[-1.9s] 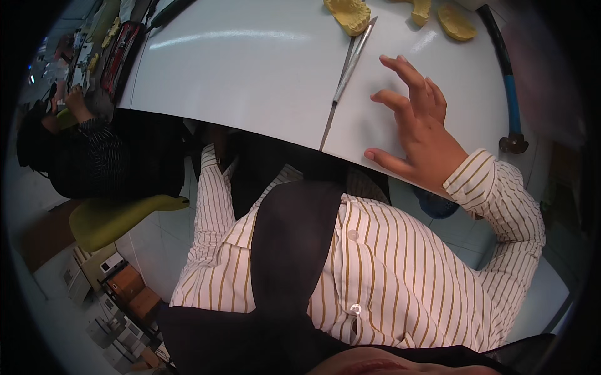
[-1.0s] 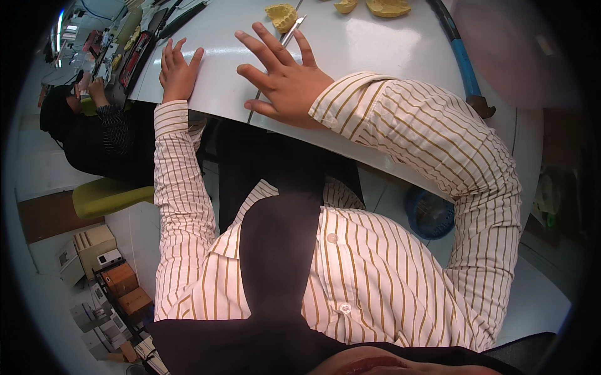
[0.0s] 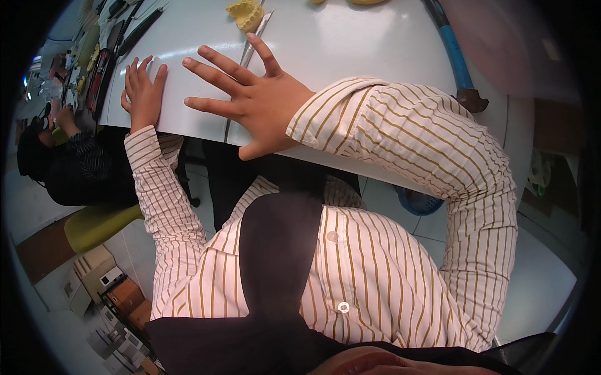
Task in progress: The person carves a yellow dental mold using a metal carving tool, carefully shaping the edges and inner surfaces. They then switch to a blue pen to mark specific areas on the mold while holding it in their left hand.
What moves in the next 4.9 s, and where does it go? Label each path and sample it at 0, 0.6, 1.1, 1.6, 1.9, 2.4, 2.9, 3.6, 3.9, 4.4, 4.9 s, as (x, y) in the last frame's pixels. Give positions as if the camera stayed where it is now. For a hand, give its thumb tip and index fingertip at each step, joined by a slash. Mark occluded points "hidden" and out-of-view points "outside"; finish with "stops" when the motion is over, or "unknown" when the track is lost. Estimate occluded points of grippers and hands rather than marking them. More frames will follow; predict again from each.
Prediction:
metal carving knife: (250, 51) (250, 51) (250, 51) (268, 51) (307, 34) (296, 46) outside outside outside outside outside
yellow dental mold with teeth and palate: (246, 14) (246, 14) (246, 14) (246, 14) (246, 14) (246, 14) (257, 20) (243, 2) (245, 5) (251, 18) (264, 29)
left hand: (165, 69)/(149, 57) (182, 78)/(163, 67) (173, 73)/(149, 57) (124, 90)/(121, 81) (134, 97)/(128, 89) (139, 93)/(125, 81) (281, 56)/(278, 12) (274, 53)/outside (274, 54)/outside (270, 72)/(281, 11) (281, 82)/(281, 22)
right hand: (244, 147)/(195, 106) (243, 128)/(220, 92) (311, 76)/(303, 72) (323, 66)/(304, 56) (346, 49)/(337, 37) (344, 61)/(343, 55) (390, 16)/(372, 13) outside/(340, 7) (337, 14)/(344, 11) (321, 34)/(329, 27) (310, 65)/(309, 40)

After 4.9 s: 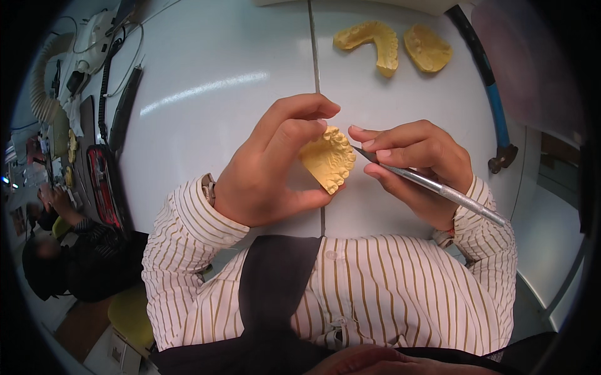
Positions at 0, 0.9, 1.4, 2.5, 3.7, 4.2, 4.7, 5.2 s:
metal carving knife: (430, 184) (417, 194) (425, 155) (435, 128) (424, 215) (417, 238) (410, 236) (408, 237)
yellow dental mold with teeth and palate: (329, 159) (329, 166) (301, 175) (275, 110) (316, 218) (322, 220) (319, 214) (319, 212)
left hand: (333, 184)/(334, 123) (339, 195)/(336, 134) (340, 196)/(335, 126) (333, 98)/(320, 46) (336, 205)/(326, 154) (341, 218)/(324, 170) (343, 218)/(324, 171) (345, 223)/(325, 176)
right hand: (373, 172)/(384, 160) (363, 167)/(366, 159) (379, 143)/(384, 131) (377, 103)/(378, 93) (372, 198)/(386, 191) (367, 221)/(377, 218) (362, 216)/(371, 211) (362, 221)/(370, 214)

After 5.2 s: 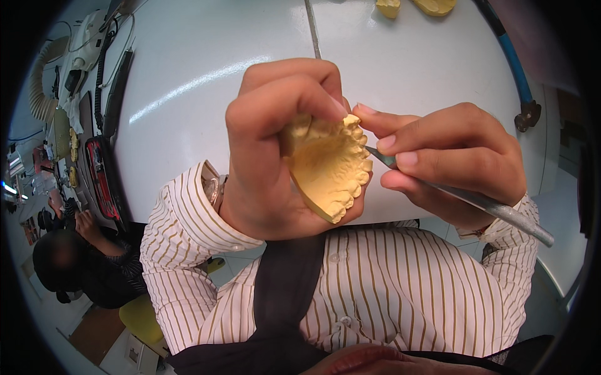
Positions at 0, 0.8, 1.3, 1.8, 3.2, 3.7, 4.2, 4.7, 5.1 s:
metal carving knife: (458, 193) (458, 195) (459, 196) (461, 194) (459, 191) (458, 191) (461, 179) (476, 208) (502, 172)
left hand: (365, 192)/(330, 99) (372, 202)/(333, 99) (373, 204)/(335, 100) (374, 205)/(337, 102) (371, 205)/(338, 96) (370, 202)/(332, 100) (365, 199)/(340, 101) (374, 206)/(334, 100) (361, 191)/(335, 105)
right hand: (388, 180)/(400, 163) (392, 185)/(403, 166) (391, 185)/(407, 163) (393, 183)/(410, 164) (391, 181)/(408, 164) (391, 182)/(407, 164) (399, 176)/(421, 153) (410, 193)/(436, 172) (447, 187)/(473, 132)

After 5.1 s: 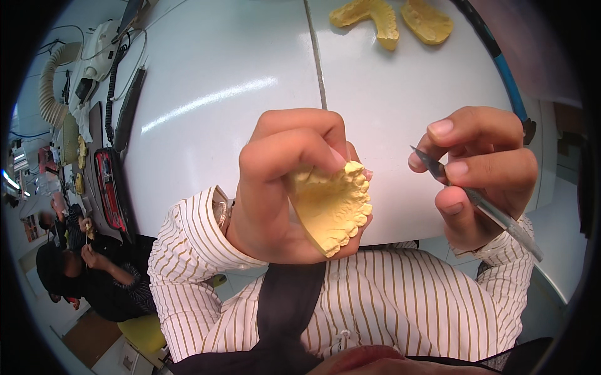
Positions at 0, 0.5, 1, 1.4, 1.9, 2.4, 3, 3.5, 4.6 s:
metal carving knife: (479, 202) (457, 200) (451, 219) (447, 223) (450, 220) (447, 223) (451, 219) (454, 216) (456, 230)
left hand: (359, 217)/(336, 151) (356, 222)/(335, 132) (357, 225)/(336, 138) (362, 228)/(337, 150) (364, 228)/(339, 148) (363, 231)/(345, 151) (361, 232)/(347, 153) (358, 230)/(340, 145) (358, 242)/(345, 148)
right hand: (430, 216)/(454, 168) (393, 212)/(415, 176) (390, 215)/(408, 202) (388, 214)/(399, 201) stops

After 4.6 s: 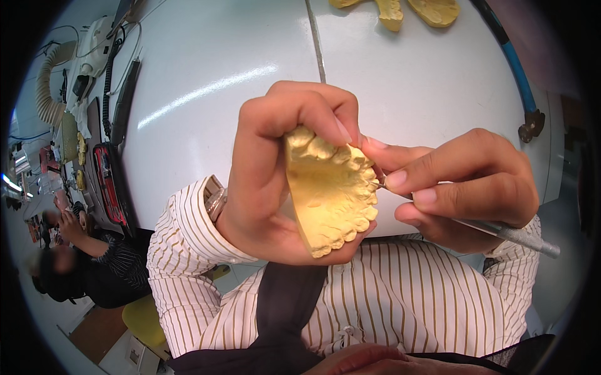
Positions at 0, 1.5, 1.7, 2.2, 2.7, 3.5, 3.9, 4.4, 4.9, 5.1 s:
metal carving knife: (468, 223) (451, 239) (454, 234) (456, 238) (472, 238) (468, 215) (461, 219) (458, 222) (463, 220) (465, 207)
yellow dental mold with teeth and palate: (332, 192) (331, 199) (331, 198) (330, 198) (332, 193) (337, 184) (335, 185) (334, 185) (336, 184) (337, 181)
left hand: (359, 234)/(341, 127) (365, 239)/(334, 135) (365, 236)/(333, 135) (366, 238)/(333, 135) (365, 245)/(340, 124) (362, 229)/(346, 117) (360, 224)/(346, 117) (356, 222)/(343, 120) (358, 221)/(350, 118) (357, 215)/(343, 120)
right hand: (402, 208)/(424, 201) (394, 219)/(406, 208) (397, 228)/(408, 205) (396, 213)/(405, 206) (404, 238)/(430, 222) (398, 208)/(423, 188) (390, 207)/(413, 186) (390, 206)/(408, 189) (392, 199)/(413, 186) (401, 190)/(424, 172)

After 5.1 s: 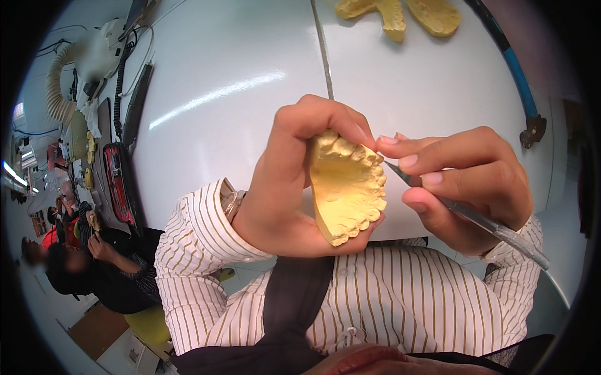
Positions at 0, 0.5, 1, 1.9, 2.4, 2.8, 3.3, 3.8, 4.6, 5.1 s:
metal carving knife: (466, 212) (500, 171) (495, 125) (478, 130) (483, 137) (477, 135) (479, 130) (472, 127) (460, 128) (454, 157)
yellow dental mold with teeth and palate: (347, 187) (366, 149) (378, 135) (354, 141) (353, 134) (352, 127) (351, 129) (358, 136) (345, 142) (357, 149)
left hand: (365, 220)/(355, 131) (368, 173)/(366, 109) (382, 157)/(374, 95) (360, 167)/(358, 106) (363, 162)/(350, 98) (366, 155)/(346, 93) (354, 161)/(348, 94) (365, 175)/(354, 97) (350, 168)/(355, 99) (339, 178)/(354, 117)
right hand: (407, 196)/(428, 179) (462, 129)/(470, 124) (451, 77)/(445, 82) (427, 107)/(432, 112) (426, 112)/(433, 115) (420, 114)/(428, 117) (420, 109)/(428, 110) (417, 117)/(423, 101) (406, 127)/(408, 107) (402, 151)/(403, 135)

